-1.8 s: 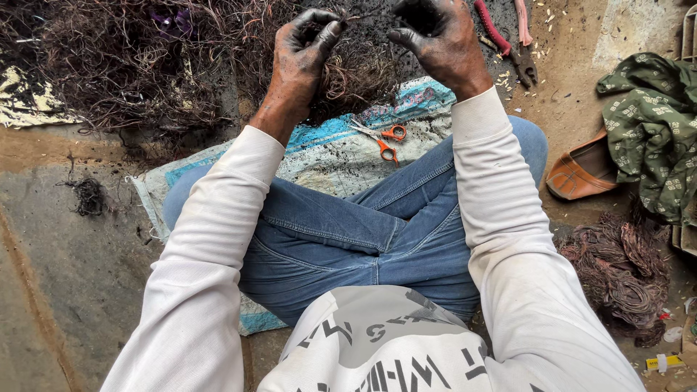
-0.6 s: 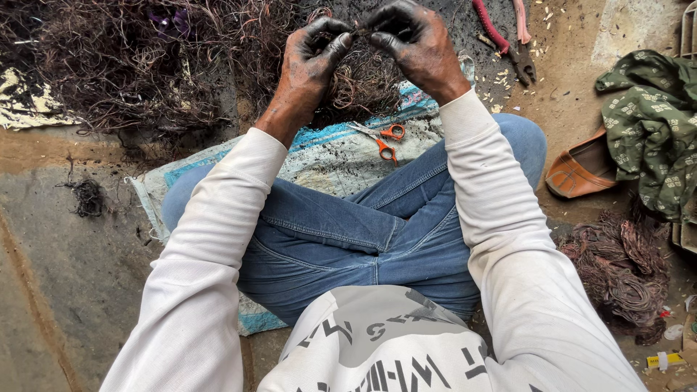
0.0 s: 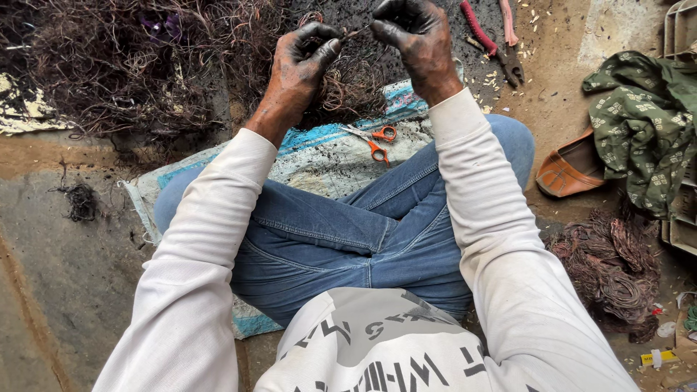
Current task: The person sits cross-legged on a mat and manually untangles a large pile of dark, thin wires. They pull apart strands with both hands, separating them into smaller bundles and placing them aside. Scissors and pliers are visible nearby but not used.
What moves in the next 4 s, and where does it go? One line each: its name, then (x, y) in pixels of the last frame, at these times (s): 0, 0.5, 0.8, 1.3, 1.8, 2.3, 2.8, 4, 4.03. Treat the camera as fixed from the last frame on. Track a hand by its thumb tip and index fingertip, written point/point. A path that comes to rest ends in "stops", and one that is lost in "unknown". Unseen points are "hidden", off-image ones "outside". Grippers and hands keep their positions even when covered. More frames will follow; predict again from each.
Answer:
small tangled bundle of thin dark wires: (348, 78) (348, 82) (345, 83) (343, 76) (333, 65) (333, 67) (330, 62) stops
left hand: (338, 47)/(338, 40) (341, 52)/(344, 46) (340, 51)/(344, 44) (333, 43)/(335, 38) (315, 29)/(317, 25) (320, 31)/(323, 27) (313, 25)/(316, 22) (310, 22)/(311, 15) (311, 22)/(311, 14)
right hand: (375, 26)/(377, 17) (376, 27)/(382, 12) (384, 24)/(388, 11) (386, 16)/(374, 18) (382, 35)/(382, 18) (398, 5)/(390, 4) (381, 35)/(382, 24) (386, 27)/(388, 18) (387, 26)/(389, 16)

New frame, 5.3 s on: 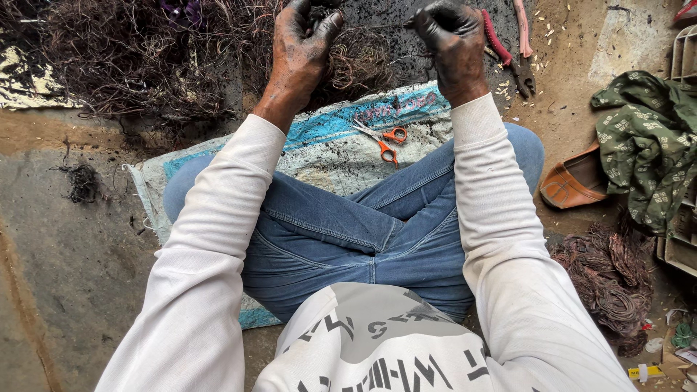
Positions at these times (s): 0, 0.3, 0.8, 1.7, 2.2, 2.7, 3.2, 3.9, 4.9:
small tangled bundle of thin dark wires: (352, 58) (351, 56) (347, 54) (350, 55) (350, 57) (348, 55) (348, 56) (321, 41) (391, 66)
left hand: (341, 20)/(337, 2) (339, 18)/(335, 1) (332, 13)/outside (335, 14)/(334, 2) (337, 14)/outside (333, 11)/(329, 1) (334, 12)/(332, 2) (284, 0)/outside (384, 64)/(383, 42)
right hand: (419, 15)/(415, 20) (415, 23)/(422, 23) (407, 35)/(412, 19) (423, 24)/(419, 21) (425, 15)/(418, 23) (418, 23)/(418, 20) (414, 29)/(427, 22) (420, 35)/(419, 25) (417, 22)/(414, 7)

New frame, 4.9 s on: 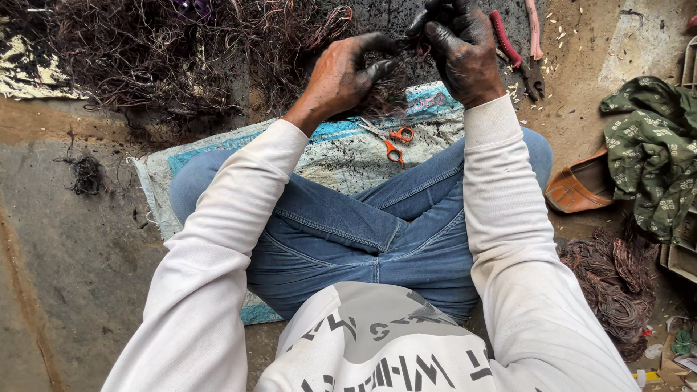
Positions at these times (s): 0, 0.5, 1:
left hand: (393, 65)/(393, 42) (392, 55)/(392, 49) (384, 37)/(382, 28)
right hand: (429, 24)/(427, 8) (434, 23)/(429, 5) (401, 52)/(407, 28)

